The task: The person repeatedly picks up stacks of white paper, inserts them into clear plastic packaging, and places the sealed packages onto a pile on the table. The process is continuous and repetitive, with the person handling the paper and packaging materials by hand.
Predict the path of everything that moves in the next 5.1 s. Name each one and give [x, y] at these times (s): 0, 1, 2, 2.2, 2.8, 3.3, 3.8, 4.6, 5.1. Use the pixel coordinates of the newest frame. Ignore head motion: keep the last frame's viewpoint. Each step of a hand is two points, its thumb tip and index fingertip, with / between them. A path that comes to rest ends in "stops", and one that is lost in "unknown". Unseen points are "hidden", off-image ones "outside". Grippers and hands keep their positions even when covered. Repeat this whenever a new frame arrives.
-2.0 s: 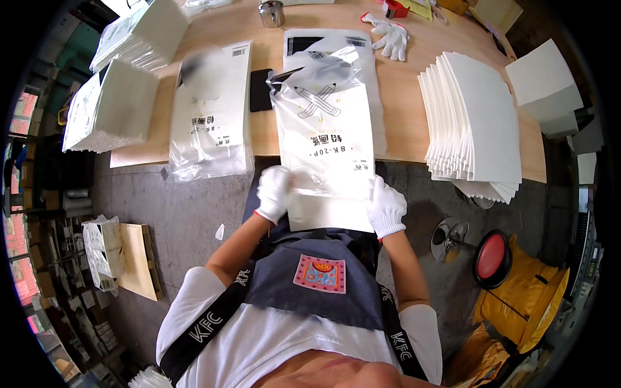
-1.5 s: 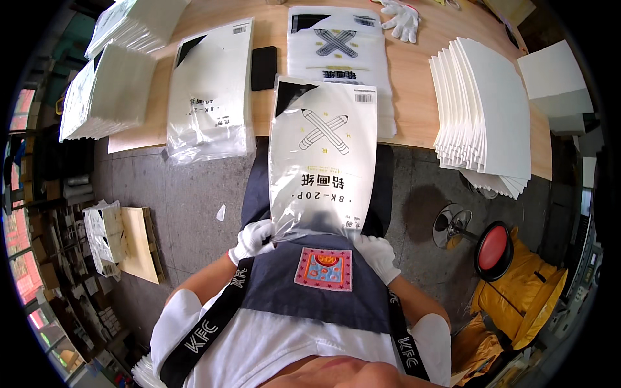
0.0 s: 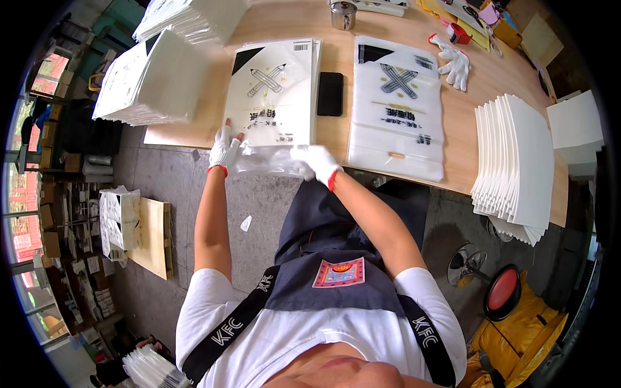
clear printed plastic bag: [396, 107] [402, 107] [415, 102] [425, 122] [419, 114] [419, 114] [412, 120] [410, 153] [392, 181]
stack of white paper: [530, 158] [530, 158] [530, 158] [530, 158] [498, 187] [491, 179] [422, 194] [403, 165] [391, 184]
left hand: [240, 136]/[228, 120] [393, 138]/[394, 141] [412, 116]/[423, 99] [433, 129]/[451, 105] [482, 187]/[482, 188] [447, 247]/[472, 210] [423, 157]/[435, 148] [400, 216]/[404, 215] [327, 228]/[324, 229]
right hand: [296, 152]/[296, 160] [402, 169]/[395, 176] [402, 151]/[401, 139] [478, 208]/[484, 198] [480, 239]/[488, 226] [467, 220]/[474, 209] [432, 218]/[436, 217] [420, 217]/[437, 206] [407, 257]/[414, 262]

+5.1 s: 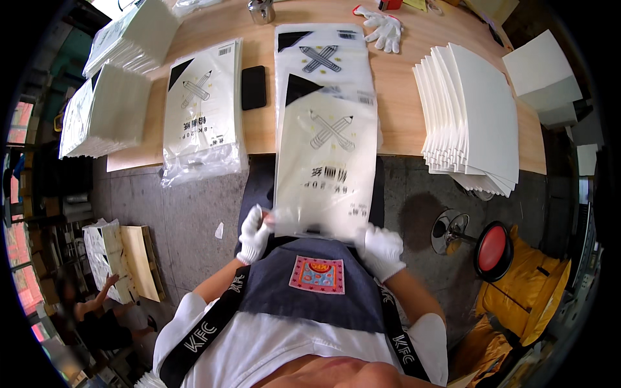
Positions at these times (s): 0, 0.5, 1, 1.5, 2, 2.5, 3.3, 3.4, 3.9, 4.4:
clear printed plastic bag: [326, 157] [324, 132] [319, 124] [198, 107] [203, 110] stops
stack of white paper: [326, 160] [325, 127] [320, 115] [198, 97] [203, 100] stops
clear printed plastic bag: [322, 56] [322, 56] [322, 56] [322, 56] [322, 56] [326, 83] [326, 86] [326, 84] [339, 94] [331, 92]
stack of white paper: hidden hidden hidden [487, 111] [487, 111] [487, 111] [487, 111] [487, 111] [487, 111] [462, 135]
left hand: [270, 216]/[268, 218] [275, 188]/[270, 184] [269, 161]/[273, 162] [157, 148]/[159, 145] [173, 149]/[162, 141] [329, 125]/[328, 124] [349, 89]/[357, 79] [358, 97]/[364, 88] [351, 94]/[353, 61] [430, 135]/[431, 145]
right hand: [360, 232]/[370, 236] [361, 201]/[368, 205] [367, 172]/[361, 173] [240, 122]/[242, 128] [251, 186]/[251, 189] [307, 179]/[304, 180] [349, 134]/[350, 117] [335, 110]/[331, 94] [437, 160]/[446, 150] [429, 191]/[437, 179]

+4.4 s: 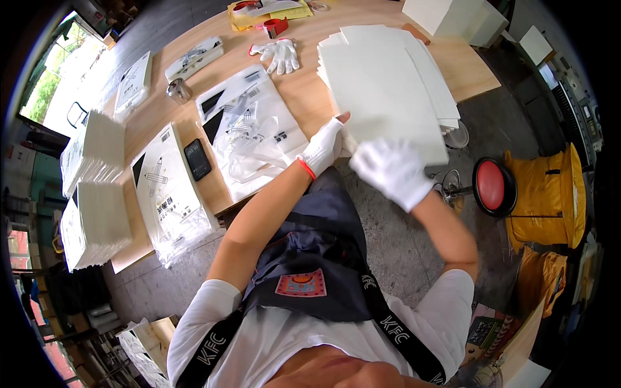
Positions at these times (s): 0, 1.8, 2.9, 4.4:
clear printed plastic bag: [247, 134] [190, 167] [256, 166] [262, 162]
stack of white paper: [383, 105] [274, 169] [268, 186] [260, 156]
left hand: [346, 122]/[355, 130] [230, 167]/[234, 161] [294, 215]/[296, 211] [224, 210]/[224, 213]
right hand: [366, 170]/[368, 156] [304, 194]/[310, 185] [304, 187]/[308, 164] [303, 183]/[298, 182]

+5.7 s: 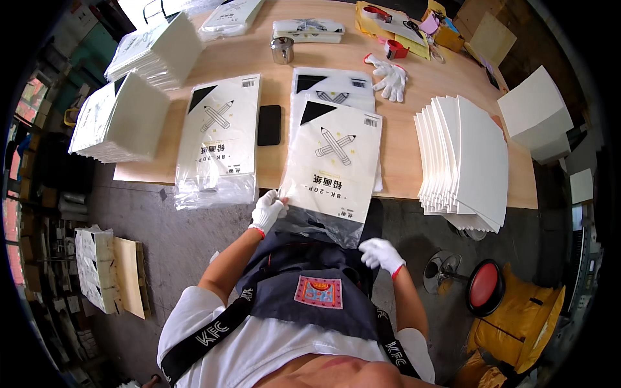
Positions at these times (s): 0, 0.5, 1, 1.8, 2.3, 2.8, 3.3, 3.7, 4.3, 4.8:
clear printed plastic bag: [332, 167] [236, 125] [223, 135] stops
stack of white paper: [334, 160] [237, 115] [224, 126] stops
clear printed plastic bag: [333, 87] [333, 87] [333, 87] [340, 129] [348, 129] [338, 127] [351, 137] stops
stack of white paper: [483, 155] [483, 155] [483, 155] [483, 155] [483, 155] [483, 155] [483, 155] [482, 164] [420, 197] [393, 194]
left hand: [282, 203]/[283, 200] [189, 164]/[192, 158] [199, 171]/[191, 159] [334, 163]/[333, 165] [340, 118]/[344, 111] [357, 141]/[367, 136] [345, 144]/[351, 116] [402, 187]/[405, 170] [385, 193]/[383, 189] [343, 152]/[336, 117]
right hand: [363, 245]/[360, 246] [279, 171]/[274, 170] [245, 198]/[245, 199] [330, 229]/[323, 229] [349, 160]/[347, 170] [328, 150]/[331, 145] [401, 199]/[406, 190] [457, 199]/[463, 194] [457, 237]/[453, 228] [396, 237]/[400, 237]

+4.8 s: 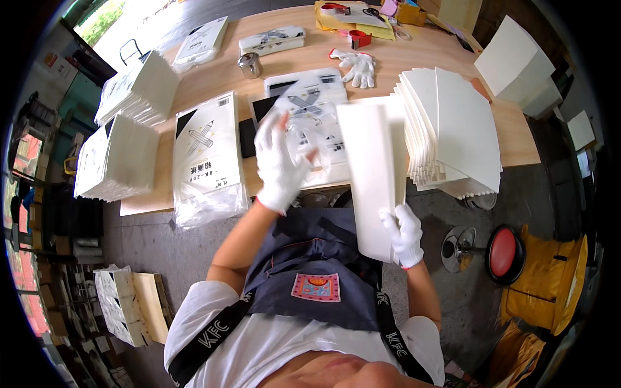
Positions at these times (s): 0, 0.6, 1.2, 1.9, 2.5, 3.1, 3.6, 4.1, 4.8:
clear printed plastic bag: [306, 131] [275, 148] [298, 145] [301, 129] [309, 150] [310, 196] [312, 167] [316, 173] [270, 155]
stack of white paper: [374, 175] [332, 179] [344, 188] [321, 174] [313, 200] [308, 196] [313, 162] [315, 163] [269, 146]
left hand: [308, 145]/[288, 113] [316, 190]/[325, 183] [299, 206]/[313, 197] [322, 180]/[328, 177] [268, 197]/[266, 197] [286, 272]/[289, 256] [267, 196]/[264, 200] [261, 224]/[267, 221] [246, 185]/[240, 175]
right hand: [383, 215]/[388, 214] [356, 212]/[360, 204] [361, 200]/[359, 200] [326, 213]/[329, 192] [352, 205]/[364, 213] [347, 270]/[351, 267] [366, 198]/[359, 202] [358, 184]/[352, 185] [316, 204]/[307, 204]

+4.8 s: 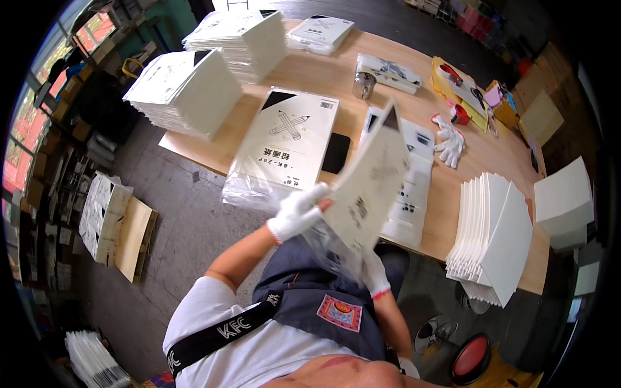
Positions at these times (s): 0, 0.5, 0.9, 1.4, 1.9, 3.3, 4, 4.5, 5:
clear printed plastic bag: [364, 189] [288, 146] [294, 148] stops
stack of white paper: [367, 179] [291, 135] [298, 137] stops
clear printed plastic bag: [408, 175] [408, 175] [408, 175] [402, 180] [410, 185] [421, 189] [421, 189] [405, 199] [414, 198]
stack of white paper: [510, 238] [510, 238] [510, 238] [510, 238] [510, 238] [473, 255] [431, 259] [394, 257] [395, 219]
left hand: [327, 202]/[325, 189] [249, 165]/[246, 147] [284, 154]/[290, 136] [382, 214]/[379, 213] [404, 150]/[414, 142] [458, 246]/[457, 247] [409, 237]/[425, 209] [388, 248]/[393, 244] [402, 268]/[411, 270]
right hand: [364, 247]/[354, 241] [305, 177]/[304, 182] [333, 246]/[329, 245] [368, 264]/[361, 261] [394, 210]/[390, 220] [438, 282]/[447, 277] [423, 292]/[425, 290] [406, 278]/[406, 277] [388, 251]/[391, 244]

